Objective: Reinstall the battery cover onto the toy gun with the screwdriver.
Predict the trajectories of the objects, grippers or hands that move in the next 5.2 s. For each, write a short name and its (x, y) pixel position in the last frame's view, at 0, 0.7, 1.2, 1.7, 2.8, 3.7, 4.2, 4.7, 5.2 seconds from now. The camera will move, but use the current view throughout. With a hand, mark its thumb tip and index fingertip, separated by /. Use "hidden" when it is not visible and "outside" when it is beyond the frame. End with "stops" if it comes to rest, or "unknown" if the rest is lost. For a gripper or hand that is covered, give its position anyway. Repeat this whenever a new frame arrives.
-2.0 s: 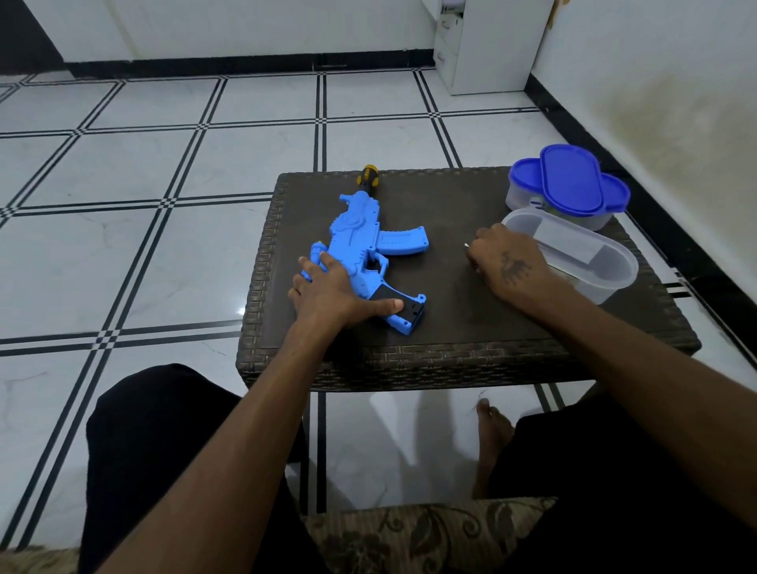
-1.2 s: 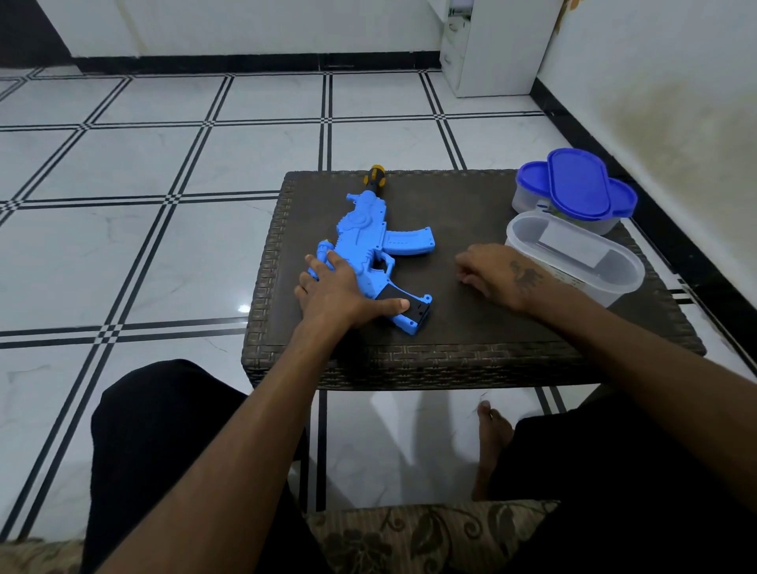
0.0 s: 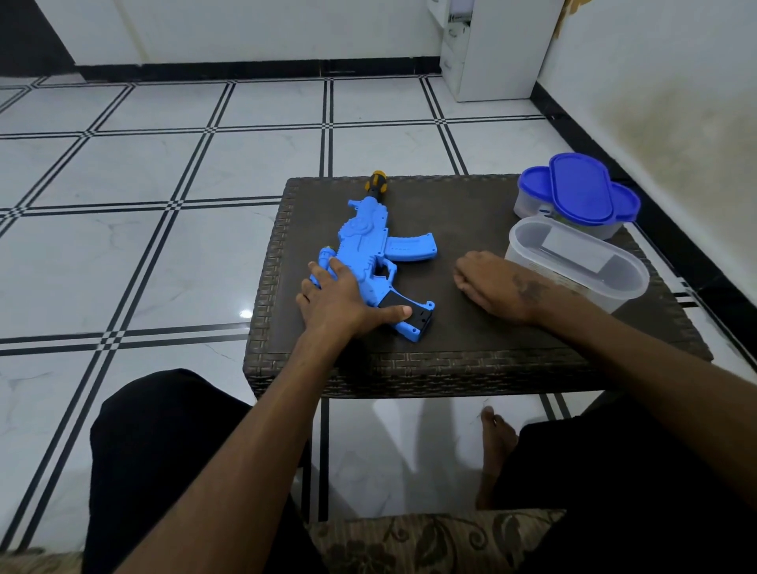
green-handled screwdriver: hidden (511, 285) (511, 285) (511, 285) (511, 285) (494, 267) (486, 279) (477, 253) (456, 272)
right hand: (460, 282)/(465, 288) (433, 314)/(419, 311) (426, 317)/(425, 306) (428, 317)/(421, 308) (459, 298)/(449, 284) (503, 298)/(506, 281) (493, 287)/(494, 270) (496, 227)/(491, 223) (456, 250)/(457, 241)

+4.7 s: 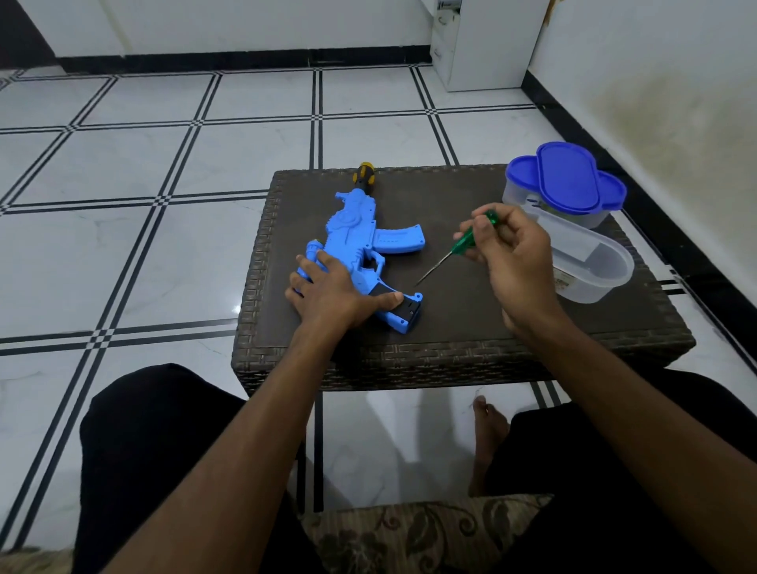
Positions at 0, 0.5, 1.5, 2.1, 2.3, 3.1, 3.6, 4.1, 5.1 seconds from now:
green-handled screwdriver: (461, 244) (439, 263) (425, 268) (421, 265) (422, 267) (420, 269) (418, 276) (422, 279) (414, 285)
left hand: (402, 294)/(320, 250) (398, 292)/(318, 250) (388, 286)/(317, 249) stops
right hand: (480, 217)/(475, 214) (440, 240)/(441, 232) (424, 252)/(414, 232) (424, 246)/(398, 221) (416, 245)/(406, 232) (413, 244)/(407, 240) (406, 244)/(402, 246) (407, 245)/(416, 255) (408, 253)/(387, 251)

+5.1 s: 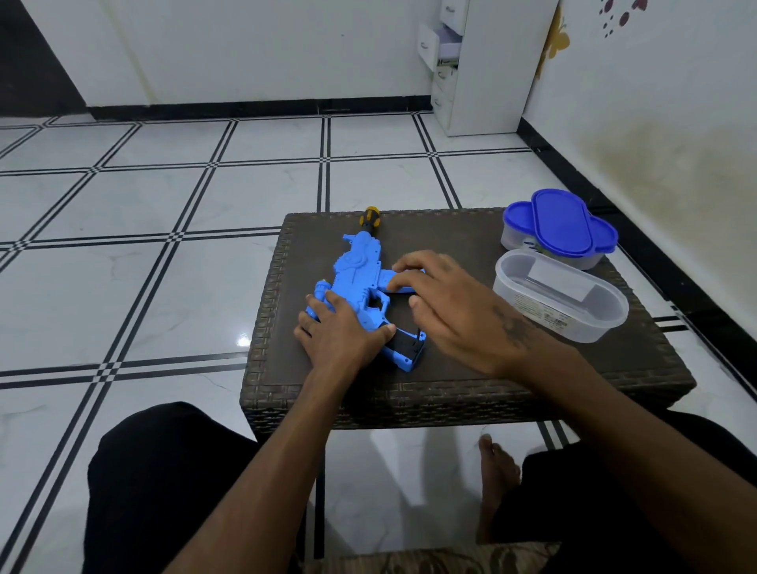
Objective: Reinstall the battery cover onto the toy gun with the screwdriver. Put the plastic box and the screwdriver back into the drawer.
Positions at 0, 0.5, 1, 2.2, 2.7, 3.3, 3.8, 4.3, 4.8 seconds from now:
blue toy gun: (358, 281) (359, 280) (358, 280) (357, 279) (358, 278) (376, 275) (402, 270) (403, 267) (392, 278)
green-handled screwdriver: (419, 328) (419, 316) (420, 314) (426, 316) (415, 314) (494, 280) (486, 322) (492, 305) (502, 327)
left hand: (391, 322)/(325, 288) (392, 321)/(326, 287) (391, 322)/(326, 287) (391, 321)/(326, 287) (391, 322)/(326, 286) (398, 321)/(349, 275) (404, 315)/(378, 259) (410, 302)/(386, 247) (514, 267)/(513, 244)
right hand: (412, 297)/(392, 294) (420, 304)/(386, 300) (422, 306)/(399, 304) (415, 290)/(416, 296) (413, 303)/(406, 302) (483, 280)/(490, 270) (493, 330)/(483, 323) (503, 311)/(496, 308) (534, 241)/(552, 214)

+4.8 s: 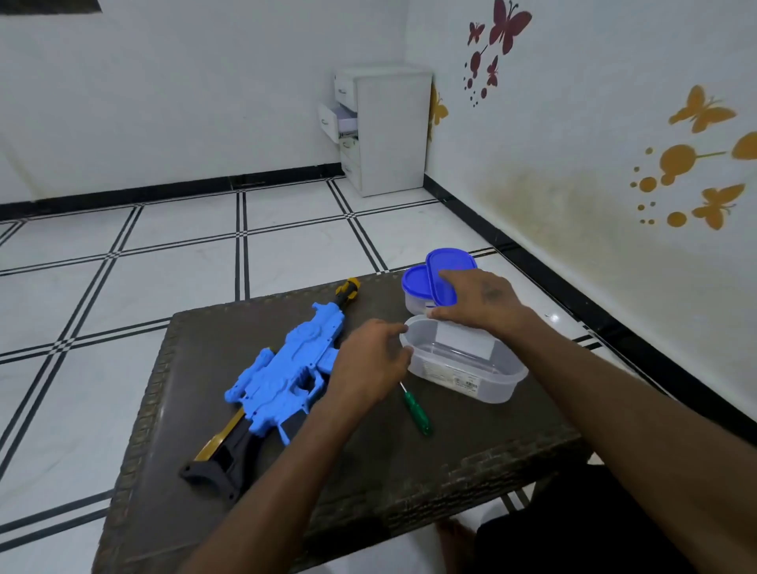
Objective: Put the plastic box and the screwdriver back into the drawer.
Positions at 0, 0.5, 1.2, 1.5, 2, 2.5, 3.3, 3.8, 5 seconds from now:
green-handled screwdriver: (412, 404) (412, 404) (412, 404) (412, 404) (412, 404) (412, 404) (412, 404) (412, 404) (351, 352)
clear oval plastic box: (464, 360) (467, 362) (449, 377) (454, 375) (453, 377) (453, 378) (459, 375) (454, 372) (446, 395)
blue oval lid: (451, 272) (458, 277) (453, 355) (452, 343) (452, 345) (450, 348) (448, 346) (444, 346) (444, 352)
left hand: (410, 344)/(406, 318) (416, 348)/(419, 337) (408, 328)/(408, 333) (413, 326)/(410, 333) (413, 326)/(408, 326) (410, 332)/(400, 324) (449, 363)/(410, 336) (442, 373)/(409, 338) (368, 356)/(368, 358)
right hand: (430, 308)/(443, 277) (497, 277)/(486, 253) (448, 382)/(464, 318) (463, 381)/(463, 319) (460, 383)/(461, 322) (461, 382)/(461, 327) (450, 385)/(452, 320) (455, 394)/(457, 324) (450, 361)/(455, 368)

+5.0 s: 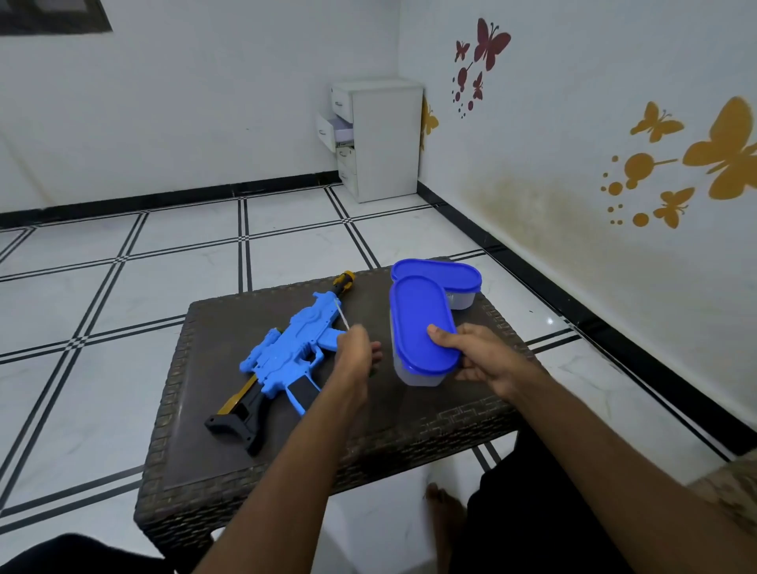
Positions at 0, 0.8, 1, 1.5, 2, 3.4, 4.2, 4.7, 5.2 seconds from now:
green-handled screwdriver: (348, 327) (306, 298) (308, 295) (286, 303) (254, 247) outside outside outside outside
clear oval plastic box: (422, 353) (350, 328) (350, 323) (333, 326) (296, 263) (129, 13) (17, 2) outside (187, 7)
blue oval lid: (423, 324) (353, 302) (352, 299) (333, 302) (294, 246) (138, 7) (21, 0) outside (187, 7)
plastic box with blue lid: (442, 279) (433, 281) (439, 291) (414, 292) (362, 233) outside outside outside (236, 15)
left hand: (361, 329)/(362, 333) (354, 299)/(343, 316) (352, 295)/(344, 312) (332, 298)/(325, 316) (291, 245)/(294, 259) outside/(142, 62) outside/(13, 18) outside/(135, 12) outside/(184, 18)
right hand: (427, 330)/(434, 339) (421, 273)/(440, 243) (423, 287)/(450, 268) (411, 279)/(421, 285) (361, 222)/(368, 221) outside outside outside/(224, 0) (234, 3)/(249, 22)

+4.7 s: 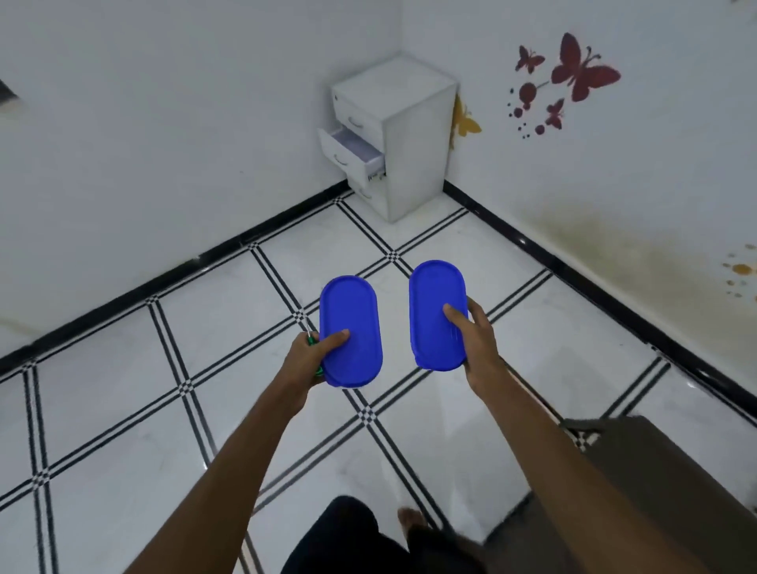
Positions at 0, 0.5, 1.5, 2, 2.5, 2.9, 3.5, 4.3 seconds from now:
green-handled screwdriver: (312, 341) (247, 190) (285, 94) (301, 120) (307, 122) (318, 129) (327, 138) (337, 149)
clear oval plastic box: (350, 334) (267, 173) (295, 87) (309, 116) (314, 118) (325, 126) (343, 148) (339, 144)
blue oval lid: (350, 331) (267, 172) (295, 87) (309, 116) (314, 118) (326, 126) (344, 148) (339, 144)
plastic box with blue lid: (439, 316) (346, 184) (328, 131) (336, 161) (324, 168) (330, 156) (356, 163) (356, 164)
left hand: (351, 338)/(346, 346) (273, 179)/(269, 195) (298, 97)/(295, 103) (309, 123)/(309, 128) (315, 124)/(315, 131) (326, 133)/(324, 136) (344, 154)/(340, 156) (339, 149)/(334, 152)
right hand: (444, 305)/(454, 295) (342, 169)/(353, 176) (324, 116)/(337, 127) (334, 152)/(348, 154) (323, 159)/(334, 162) (332, 149)/(335, 152) (359, 159)/(360, 163) (333, 158)/(338, 151)

